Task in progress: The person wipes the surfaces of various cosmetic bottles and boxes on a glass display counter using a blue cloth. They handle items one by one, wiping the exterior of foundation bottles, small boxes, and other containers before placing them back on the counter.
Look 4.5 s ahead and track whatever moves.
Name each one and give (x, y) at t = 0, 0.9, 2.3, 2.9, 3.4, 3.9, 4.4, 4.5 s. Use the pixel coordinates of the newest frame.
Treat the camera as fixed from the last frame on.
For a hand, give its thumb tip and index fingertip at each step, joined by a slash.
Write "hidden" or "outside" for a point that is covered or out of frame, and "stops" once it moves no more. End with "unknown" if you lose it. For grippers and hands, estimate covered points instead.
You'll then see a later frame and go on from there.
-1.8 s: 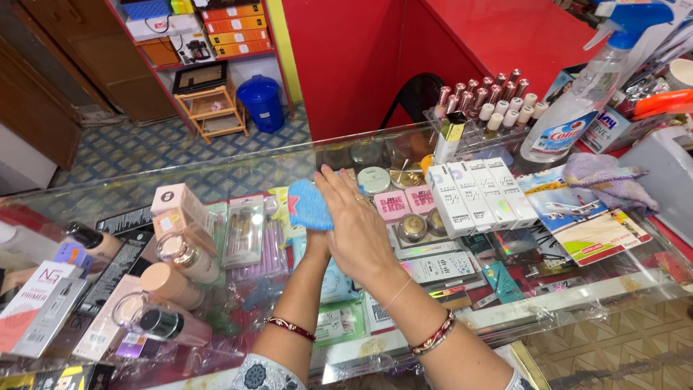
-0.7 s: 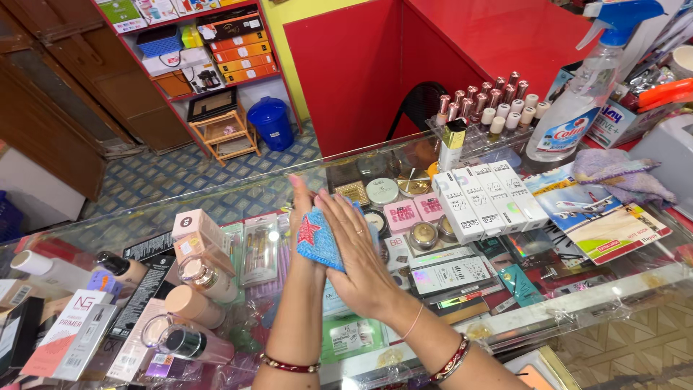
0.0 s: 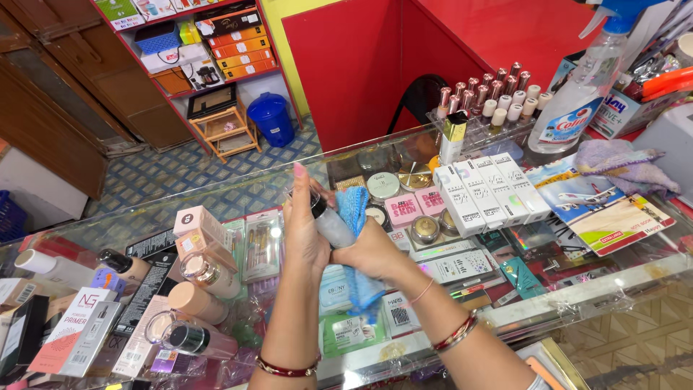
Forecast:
blue cloth with pink stars: (355, 230) (363, 204) (403, 237) (406, 236) (392, 229) (240, 247) (188, 278) (184, 283)
frosted white bottle with black pump: (329, 222) (319, 211) (426, 149) (430, 150) stops
left hand: (295, 170)/(316, 194) (340, 178)/(324, 199) (436, 156)/(425, 136) (440, 160)/(425, 136) (388, 186)/(358, 144) (215, 248)/(193, 219) (196, 354)/(154, 291) (195, 360)/(149, 296)
right hand: (326, 254)/(324, 228) (347, 236)/(348, 212) (398, 266)/(417, 237) (402, 254)/(417, 233) (384, 242)/(391, 223) (253, 263)/(238, 221) (212, 290)/(186, 247) (211, 296)/(182, 253)

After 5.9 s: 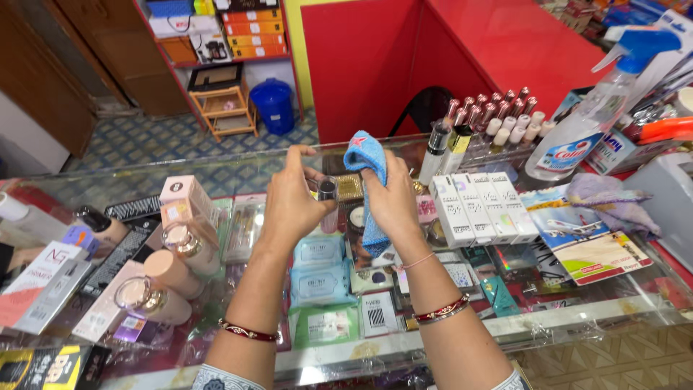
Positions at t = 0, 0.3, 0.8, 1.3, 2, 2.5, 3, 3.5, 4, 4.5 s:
blue cloth with pink stars: (367, 168) (301, 171) (328, 198) (339, 210) (347, 208) (373, 184) (358, 189) (363, 181) (351, 208) (358, 189)
pink bottle with black pump: (328, 205) hidden hidden hidden hidden (311, 202) (303, 212) (312, 202) (296, 222) (306, 210)
left hand: (332, 204)/(310, 156) (339, 183)/(322, 151) (335, 203)/(330, 176) (289, 203)/(280, 199) (309, 217)/(305, 206) (315, 216)/(306, 193) (312, 213)/(301, 196) (313, 210)/(307, 198) (314, 225)/(281, 187) (317, 216)/(282, 186)
right hand: (365, 170)/(372, 153) (320, 192)/(315, 150) (344, 203)/(332, 178) (291, 206)/(295, 182) (299, 218)/(299, 199) (330, 188)/(330, 172) (316, 196)/(311, 181) (327, 180)/(322, 166) (318, 219)/(305, 197) (328, 184)/(324, 174)

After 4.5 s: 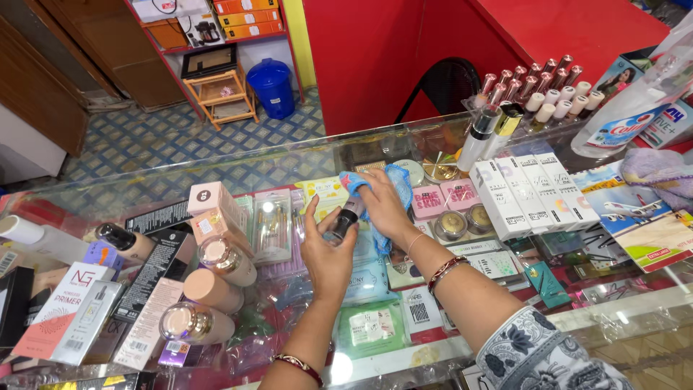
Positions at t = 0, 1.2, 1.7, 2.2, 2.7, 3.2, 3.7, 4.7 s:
blue cloth with pink stars: (394, 190) (401, 193) (376, 220) (382, 216) (387, 193) (426, 203) (421, 203) (400, 234)
left hand: (357, 225)/(317, 194) (355, 233)/(325, 212) (322, 214)/(323, 207) (341, 217)/(334, 210) (356, 233)/(348, 214) (358, 234)/(348, 218) (357, 234)/(345, 216) (349, 246)/(318, 208)
right hand: (361, 187)/(354, 175) (360, 191)/(360, 180) (363, 195)/(376, 174) (374, 189)/(371, 179) (369, 205)/(395, 163) (374, 198)/(375, 173) (365, 198)/(369, 177) (350, 241)/(348, 212)

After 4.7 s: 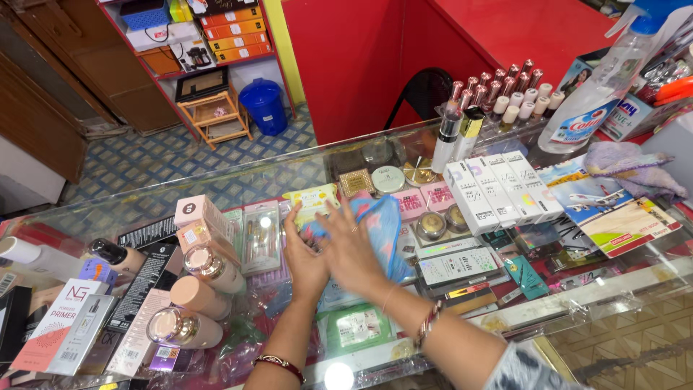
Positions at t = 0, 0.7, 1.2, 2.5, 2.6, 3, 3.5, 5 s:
blue cloth with pink stars: (376, 231) (378, 232) (391, 207) (383, 204) (386, 189) (363, 184) (367, 198) (410, 231)
pink bottle with black pump: hidden hidden (327, 224) (353, 201) (335, 200) (331, 168) (337, 151) (415, 150)
left hand: (330, 245)/(299, 211) (323, 237)/(294, 196) (336, 236)/(290, 206) (345, 194)/(328, 188) (334, 191)/(315, 184) (340, 165)/(314, 154) (341, 156)/(331, 134) (421, 135)/(404, 110)
right hand: (329, 240)/(327, 213) (322, 244)/(322, 213) (352, 193)/(348, 180) (385, 183)/(381, 174) (366, 202)/(375, 177) (360, 213)/(374, 181) (364, 218)/(361, 185) (412, 228)/(416, 213)

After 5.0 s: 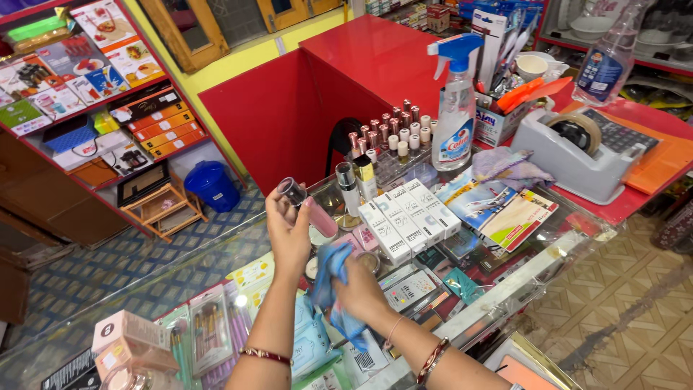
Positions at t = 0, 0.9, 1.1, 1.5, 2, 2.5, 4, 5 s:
blue cloth with pink stars: (334, 282) (330, 280) (330, 279) (326, 280) (327, 283) (318, 290) outside outside
pink bottle with black pump: (311, 210) (334, 202) (336, 199) (338, 197) (338, 204) stops
left hand: (308, 198)/(288, 181) (333, 202)/(327, 180) (344, 205)/(331, 181) (340, 201)/(330, 178) (336, 217)/(313, 184) (292, 269)/(283, 248) outside outside
right hand: (334, 278)/(335, 263) (333, 267)/(353, 223) (333, 267)/(349, 221) (332, 266)/(347, 222) (331, 265)/(344, 219) (313, 282)/(304, 238) outside outside

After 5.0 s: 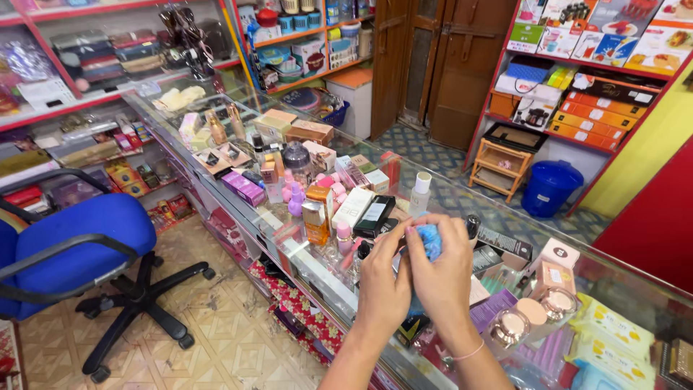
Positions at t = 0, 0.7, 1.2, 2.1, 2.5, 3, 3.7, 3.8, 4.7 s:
blue cloth with pink stars: (427, 243) (322, 188) (307, 195) (309, 176) (307, 159) (317, 132) (591, 348) outside outside
small bottle with square black cap: hidden hidden (251, 148) (261, 141) (258, 127) (296, 118) (555, 315) (611, 355) outside
left hand: (406, 251)/(407, 218) (297, 185)/(301, 173) (235, 162)/(229, 139) (249, 154)/(247, 127) (237, 143)/(237, 114) (307, 154)/(295, 105) (545, 338)/(567, 286) (592, 376)/(620, 322) outside
right hand: (410, 231)/(420, 225) (315, 180)/(318, 169) (269, 171)/(269, 154) (257, 155)/(278, 154) (254, 129)/(279, 131) (289, 123)/(319, 126) (540, 304)/(584, 315) (587, 340)/(637, 354) outside

